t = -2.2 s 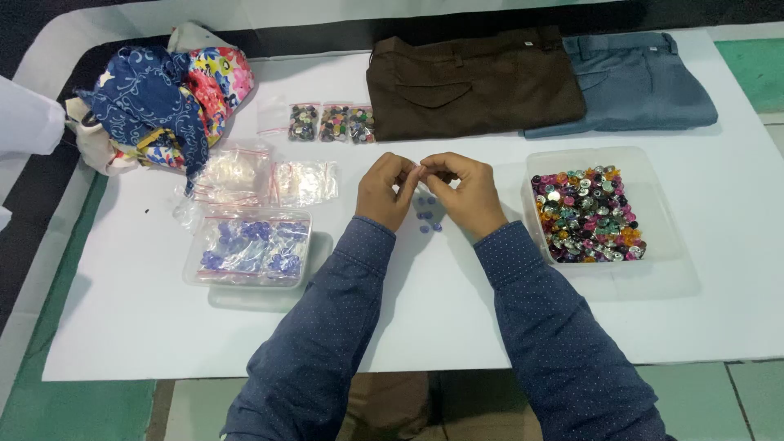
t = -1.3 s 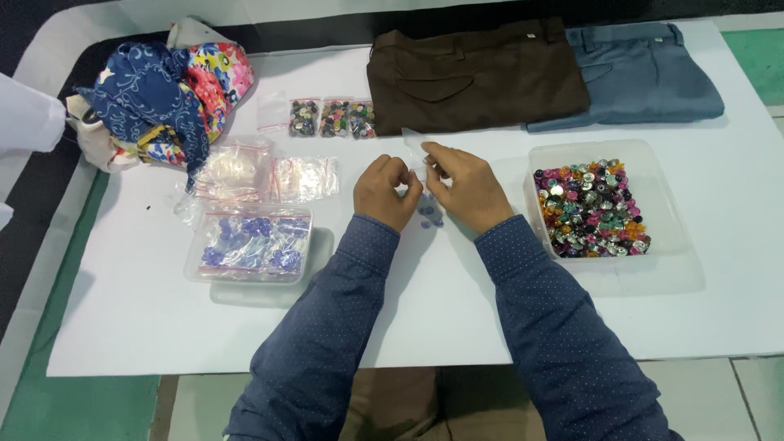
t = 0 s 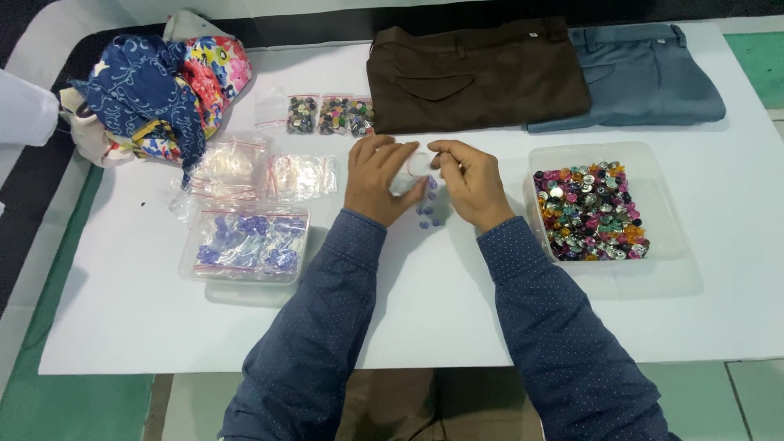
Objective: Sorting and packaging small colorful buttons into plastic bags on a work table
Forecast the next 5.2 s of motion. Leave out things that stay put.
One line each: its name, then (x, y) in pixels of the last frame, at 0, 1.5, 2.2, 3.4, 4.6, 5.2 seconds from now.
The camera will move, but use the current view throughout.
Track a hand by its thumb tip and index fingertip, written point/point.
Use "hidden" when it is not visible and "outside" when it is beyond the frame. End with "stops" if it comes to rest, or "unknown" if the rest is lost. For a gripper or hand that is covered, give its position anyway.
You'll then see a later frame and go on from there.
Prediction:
small clear zip bag: (413, 169) (399, 162) (406, 167) (396, 160) (397, 158) (420, 174)
bunch of small blue buttons: (428, 212) (428, 212) (428, 212) (428, 212) (425, 217) (408, 186)
left hand: (426, 178)/(418, 143) (416, 168)/(396, 136) (423, 173)/(404, 138) (416, 163)/(395, 132) (416, 162)/(395, 134) (443, 184)/(426, 145)
right hand: (444, 156)/(428, 150) (428, 199)/(424, 198) (436, 142)/(427, 131) (436, 181)/(431, 170) (423, 227)/(421, 214) (434, 163)/(428, 145)

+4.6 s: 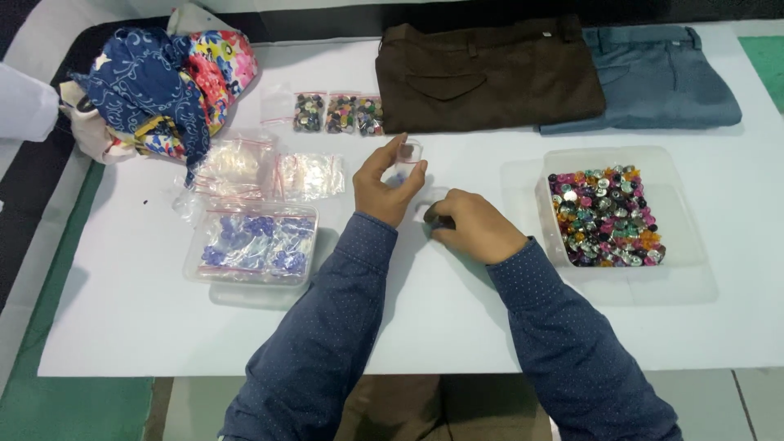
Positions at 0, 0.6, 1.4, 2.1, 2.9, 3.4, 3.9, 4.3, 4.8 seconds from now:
small clear zip bag: (405, 160) (430, 177) (444, 190) (450, 206) (442, 203) (446, 207) (330, 242) (245, 239) (245, 248)
bunch of small blue buttons: (434, 220) (419, 190) (438, 207) (453, 220) hidden hidden (324, 273) (236, 260) (237, 253)
left hand: (425, 164)/(404, 136) (453, 187)/(436, 147) (438, 179)/(449, 171) (433, 200)/(427, 194) (434, 195)/(426, 193) (435, 200)/(425, 201) (301, 230)/(287, 202) (245, 218)/(246, 195) (227, 262)/(230, 242)
right hand: (431, 231)/(429, 217) (446, 166)/(440, 148) (444, 187)/(456, 189) (461, 180)/(459, 158) (448, 203)/(453, 188) (454, 228)/(449, 215) (337, 259)/(336, 221) (237, 283)/(232, 223) (226, 308)/(243, 269)

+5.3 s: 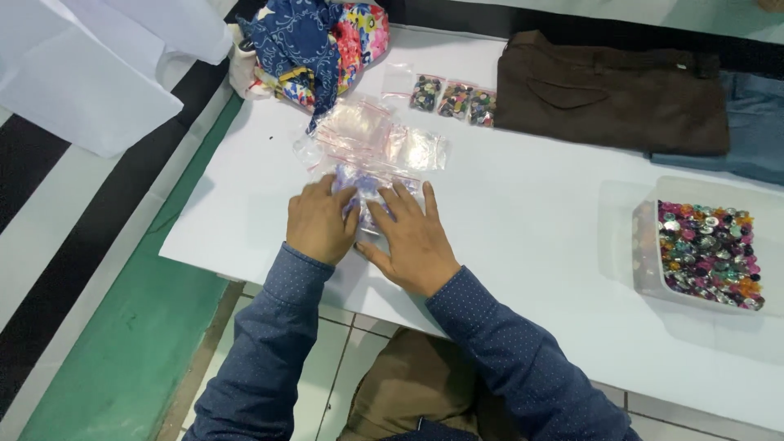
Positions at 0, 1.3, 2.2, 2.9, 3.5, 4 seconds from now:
left hand: (357, 208)/(353, 193) (679, 236)/(687, 223) (691, 201)/(703, 195) (684, 226)/(707, 214) (709, 221)/(721, 212) (733, 216)/(749, 208)
right hand: (357, 244)/(369, 205) (740, 286)/(724, 237) outside outside/(783, 231) (767, 228)/(765, 214) outside

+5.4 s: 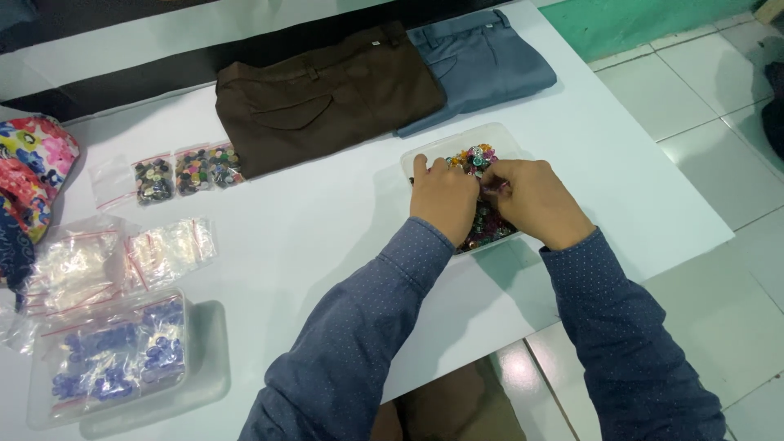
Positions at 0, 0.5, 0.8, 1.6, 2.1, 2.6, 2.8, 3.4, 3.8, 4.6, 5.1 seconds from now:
left hand: (458, 196)/(463, 197) (461, 191)/(468, 193) (424, 187)/(431, 169) (296, 228)/(297, 218) (266, 237)/(283, 237) (289, 240)/(307, 243) (299, 234)/(328, 227) (426, 184)/(433, 167) (420, 189)/(433, 184) (420, 190)/(439, 173) (418, 186)/(439, 173)
right hand: (504, 187)/(484, 186) (503, 195)/(479, 185) (460, 188)/(456, 177) (314, 221)/(306, 208) (323, 236)/(329, 218) (321, 269)/(343, 275) (360, 273)/(368, 269) (453, 181)/(435, 171) (502, 197)/(476, 206) (495, 189)/(461, 172) (464, 204)/(448, 191)

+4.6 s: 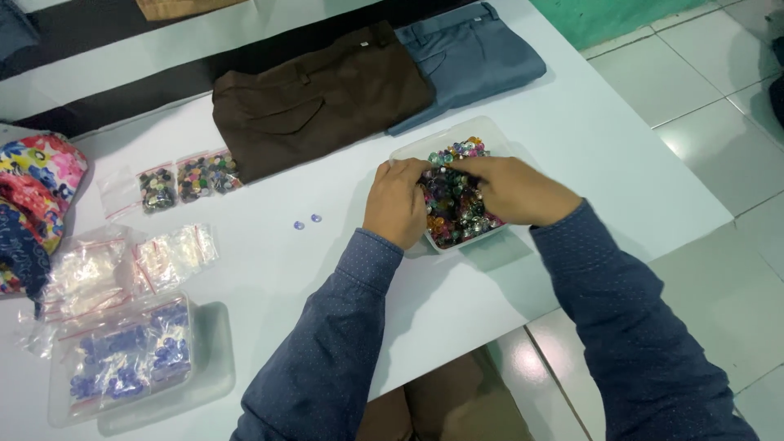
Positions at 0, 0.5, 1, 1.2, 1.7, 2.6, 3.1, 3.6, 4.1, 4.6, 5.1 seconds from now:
left hand: (414, 186)/(432, 169) (412, 183)/(432, 169) (421, 188)/(427, 188) (422, 187)/(427, 190) (417, 190)/(427, 189) (438, 170)/(436, 188) (430, 183)/(427, 173) (439, 183)/(444, 172) (432, 192)/(433, 159) (454, 168)/(459, 158) (431, 187)/(437, 182)
right hand: (485, 182)/(453, 167) (456, 198)/(442, 186) (474, 178)/(460, 160) (473, 168)/(462, 151) (479, 177)/(473, 169) (454, 176)/(438, 121) (466, 169)/(457, 164) (459, 178)/(448, 158) (456, 183)/(443, 159) (495, 159)/(484, 149) (470, 180)/(462, 173)

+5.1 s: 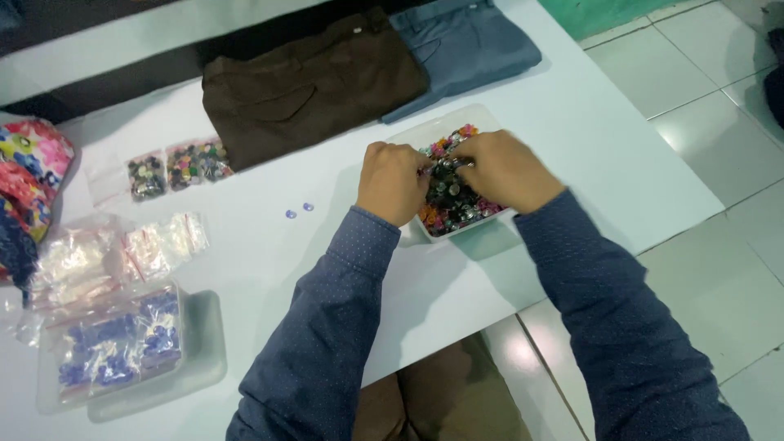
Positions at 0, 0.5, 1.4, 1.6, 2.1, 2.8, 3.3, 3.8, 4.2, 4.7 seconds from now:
small purple-blue button: hidden hidden hidden hidden hidden hidden hidden (424, 155) (392, 181) (336, 215)
small purple-blue button: hidden hidden hidden hidden hidden hidden hidden (453, 153) (425, 175) (363, 216)
left hand: (421, 176)/(427, 170) (420, 178)/(427, 170) (422, 180)/(428, 173) (421, 184)/(426, 177) (411, 158)/(418, 151) (425, 186)/(431, 175) (427, 178)/(433, 166) (422, 163)/(427, 150) (396, 188)/(396, 174) (341, 220)/(339, 208)
right hand: (460, 168)/(452, 161) (470, 156)/(458, 143) (463, 175)/(456, 161) (458, 176)/(447, 166) (452, 167)/(443, 153) (464, 176)/(457, 173) (455, 173)/(443, 148) (458, 161)/(455, 146) (435, 178)/(430, 161) (373, 222)/(363, 207)

